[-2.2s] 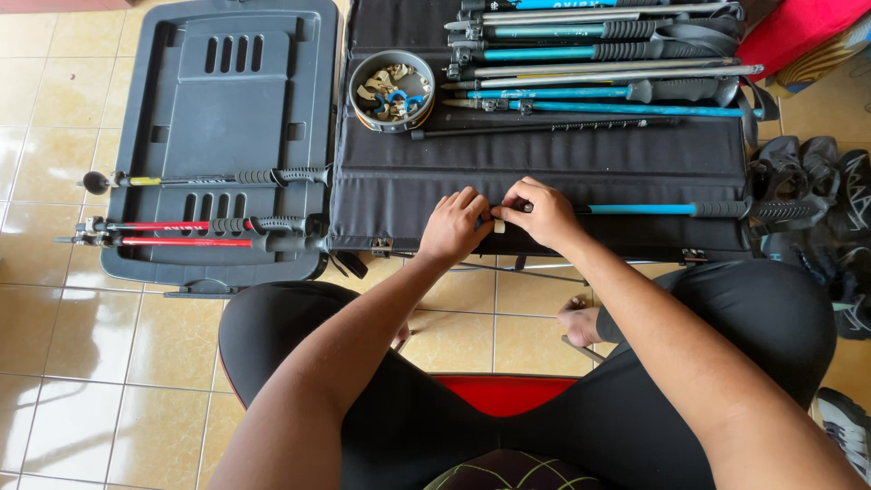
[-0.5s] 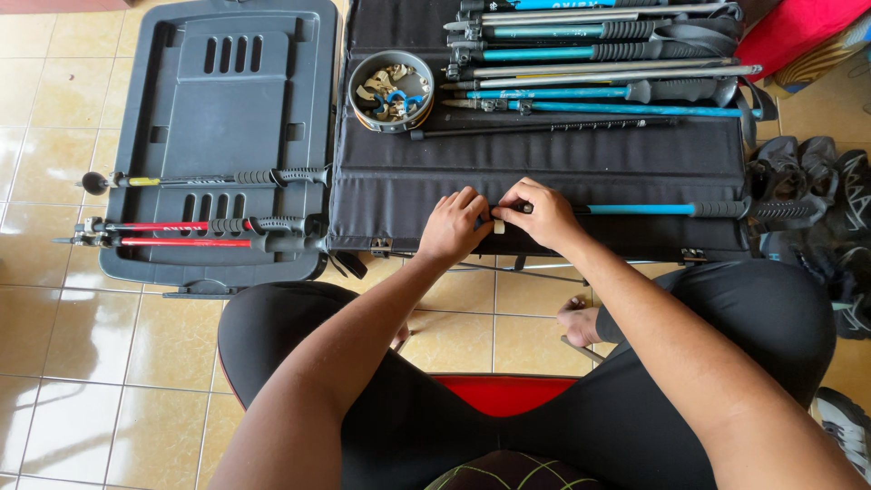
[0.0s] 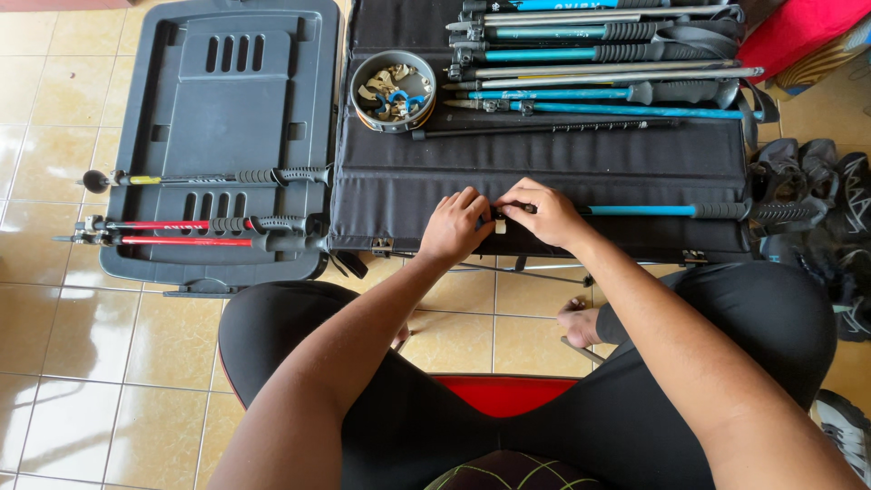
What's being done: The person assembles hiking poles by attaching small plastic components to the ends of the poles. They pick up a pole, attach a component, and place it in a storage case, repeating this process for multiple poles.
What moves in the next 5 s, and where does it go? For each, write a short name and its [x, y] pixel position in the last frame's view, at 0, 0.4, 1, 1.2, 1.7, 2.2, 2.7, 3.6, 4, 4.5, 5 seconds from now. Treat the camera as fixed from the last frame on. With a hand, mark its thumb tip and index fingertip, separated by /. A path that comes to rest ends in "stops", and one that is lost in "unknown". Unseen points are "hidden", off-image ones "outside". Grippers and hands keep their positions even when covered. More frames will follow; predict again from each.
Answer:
left hand: [493, 226]/[483, 218] [494, 226]/[482, 218] [494, 226]/[483, 217] [494, 226]/[482, 217] [493, 227]/[482, 218] [497, 214]/[488, 199] [498, 205]/[499, 203] [495, 215]/[487, 198] [497, 218]/[487, 201] [502, 220]/[490, 201] [503, 222]/[490, 209]
right hand: [503, 209]/[496, 203] [499, 214]/[501, 207] [496, 211]/[501, 206] [497, 209]/[501, 205] [497, 212]/[501, 205] [516, 212]/[511, 196] [516, 202]/[512, 191] [514, 212]/[509, 197] stops

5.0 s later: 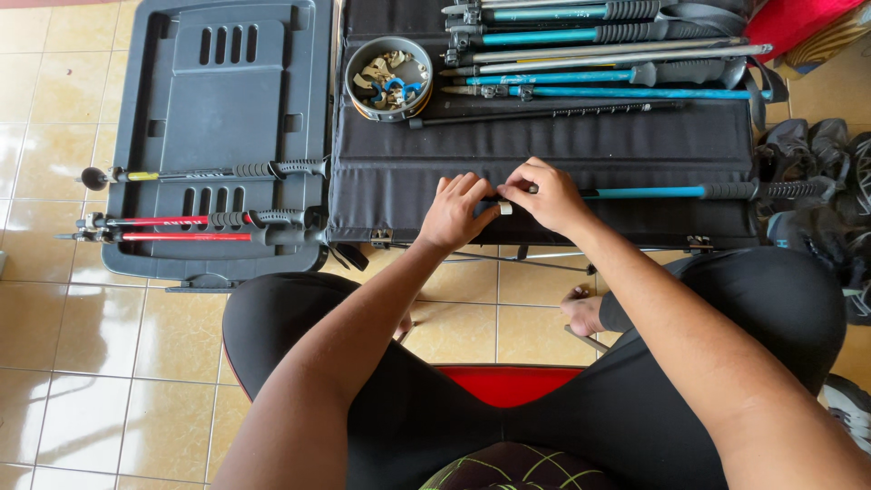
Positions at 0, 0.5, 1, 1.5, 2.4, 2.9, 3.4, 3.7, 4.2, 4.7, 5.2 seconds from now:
blue hiking pole with black grip: [642, 192] [643, 192] [642, 193] [644, 190] [640, 187] [643, 188] [642, 197] [640, 197] [620, 205] [563, 186] [500, 183]
left hand: [503, 211]/[490, 198] [505, 211]/[489, 198] [503, 211]/[490, 196] [501, 205]/[490, 186] [510, 213]/[493, 186] [506, 212]/[495, 186] [505, 209]/[492, 188] [498, 200]/[490, 183] [494, 207]/[495, 179] [470, 182]/[473, 172] [450, 178]/[455, 171]
right hand: [502, 190]/[504, 186] [501, 188]/[504, 186] [502, 187]/[503, 184] [518, 209]/[512, 186] [515, 198]/[511, 184] [515, 200]/[512, 186] [514, 202]/[511, 188] [538, 203]/[541, 189] [518, 205]/[522, 189] [547, 196]/[553, 182] [533, 203]/[532, 185]

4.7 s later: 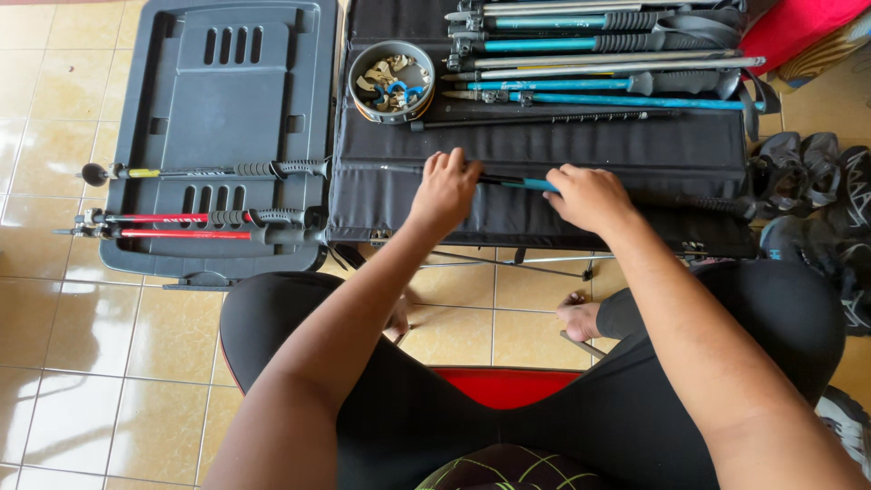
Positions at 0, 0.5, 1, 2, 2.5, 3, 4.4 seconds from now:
blue hiking pole with black grip: [563, 188] [500, 184] [476, 195] [241, 158] [152, 172] [162, 190] [178, 197]
left hand: [471, 181]/[475, 172] [453, 177]/[457, 171] [490, 197]/[502, 190] [276, 153]/[281, 149] [195, 174]/[198, 162] [213, 189]/[214, 176] [227, 195]/[234, 189]
right hand: [547, 197]/[554, 183] [533, 204]/[532, 186] [517, 207]/[518, 194] [533, 186]/[531, 168] [535, 188]/[536, 168] [540, 189]/[541, 165] [483, 297]/[471, 297]

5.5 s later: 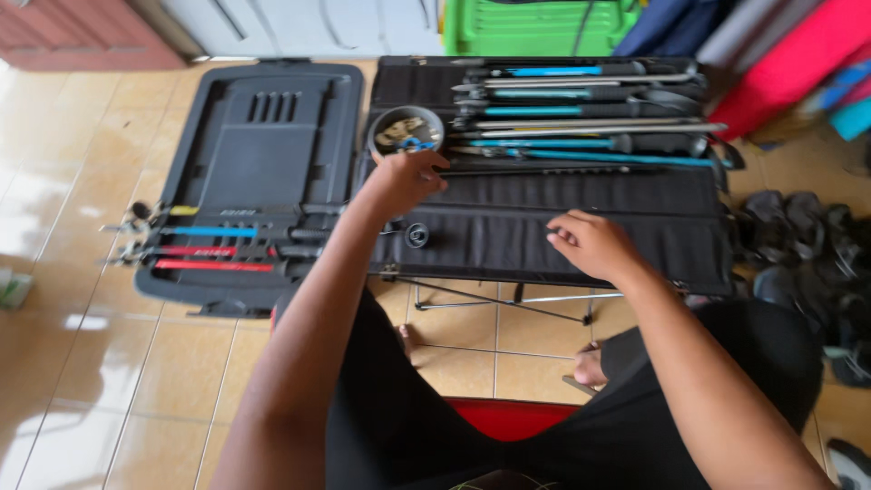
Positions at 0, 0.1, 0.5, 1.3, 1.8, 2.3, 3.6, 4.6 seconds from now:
small round black pole basket: [416, 234] [416, 234] [427, 219] [362, 158] stops
teal upper pole section with black grip: [582, 143] [582, 143] [582, 143] [582, 143] [582, 143] [582, 143] [593, 143] [573, 206]
teal lower pole section with tip and clamps: [588, 157] [588, 157] [588, 157] [588, 157] [588, 157] [588, 157] [593, 151] [565, 215]
left hand: [440, 184]/[448, 164] [473, 191]/[481, 174] [446, 216]/[443, 211] [392, 179]/[387, 167] [414, 190]/[402, 174] [489, 195]/[481, 185] [494, 198]/[487, 181] [471, 218]/[476, 198]
right hand: [555, 238]/[552, 229] [552, 232]/[549, 223] [572, 229]/[573, 224] [549, 239]/[551, 234] [575, 195]/[573, 186] [584, 152]/[587, 145] [588, 153]/[575, 131] [547, 222]/[532, 207]

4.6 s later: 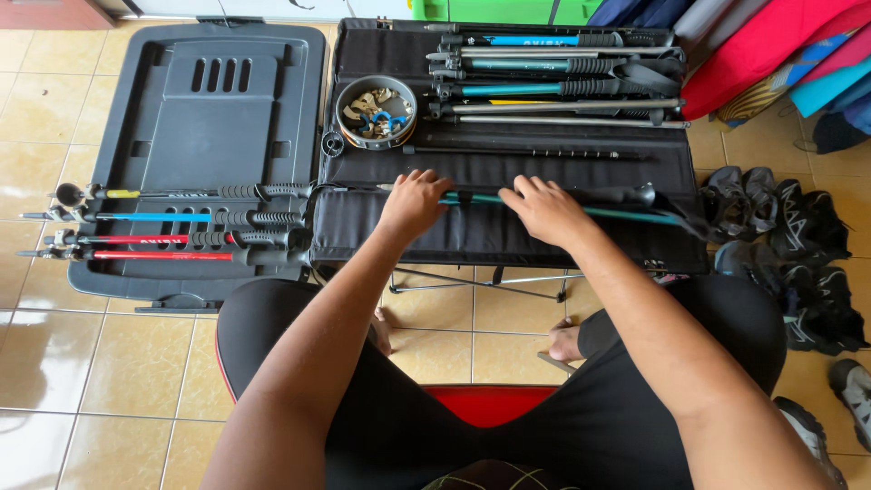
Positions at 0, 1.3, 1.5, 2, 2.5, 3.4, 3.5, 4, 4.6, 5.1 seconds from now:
teal upper pole section with black grip: [544, 196] [528, 204] [536, 202] [532, 197] [532, 195] [539, 192] stops
teal lower pole section with tip and clamps: [536, 204] [523, 233] [509, 229] [500, 225] stops
left hand: [443, 210]/[449, 189] [476, 232]/[485, 223] [462, 219]/[467, 216] [504, 257]/[516, 249] [437, 214]/[443, 210] [414, 197]/[408, 188] [416, 195]/[409, 190] [419, 189]/[426, 173] stops
right hand: [519, 211]/[503, 196] [548, 215]/[543, 202] [556, 218]/[555, 202] [547, 213]/[541, 189] [531, 219]/[537, 214] [556, 198]/[549, 193] [558, 197]/[552, 193] [563, 199]/[556, 194] stops

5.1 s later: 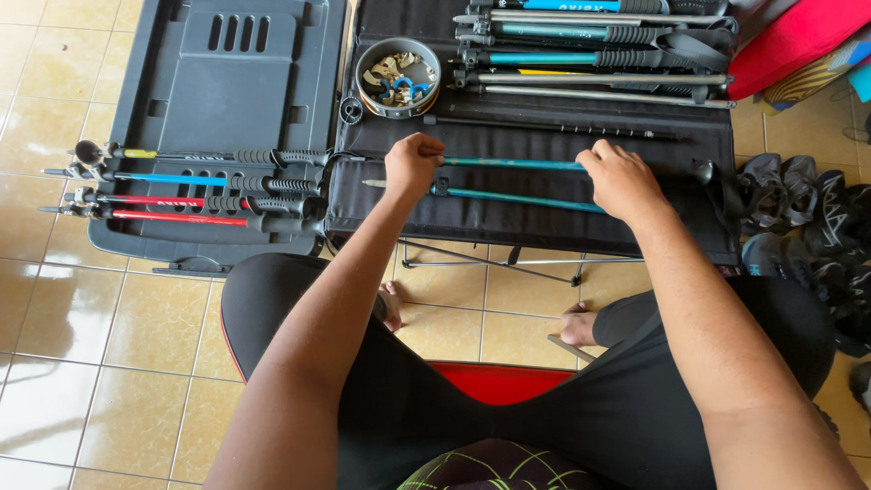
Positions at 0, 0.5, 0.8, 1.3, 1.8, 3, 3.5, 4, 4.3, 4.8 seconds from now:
teal upper pole section with black grip: [570, 166] [576, 166] [571, 166] [567, 165] [574, 167] [586, 172] [596, 173] [607, 184] [627, 188] [650, 189]
teal lower pole section with tip and clamps: [521, 199] [521, 199] [521, 199] [521, 199] [521, 199] [521, 200] [500, 190] [464, 184] [449, 182] [420, 179]
thin black pole shaft with white markings: [554, 127] [554, 127] [554, 127] [554, 127] [555, 155] stops
left hand: [443, 162]/[443, 148] [439, 162]/[444, 147] [437, 162]/[445, 147] [424, 158]/[439, 147] [439, 169]/[450, 161] [447, 200]/[449, 176] [433, 192]/[433, 170] [454, 197]/[453, 168] [470, 190]/[476, 175] [476, 192]/[473, 176]
right hand: [593, 175]/[589, 170] [599, 177]/[594, 171] [590, 177]/[587, 169] [570, 158]/[581, 133] [595, 157]/[590, 154] [573, 176]/[577, 167] [588, 182]/[582, 170] [587, 192]/[592, 179] [559, 182]/[546, 173] [612, 186]/[600, 171]

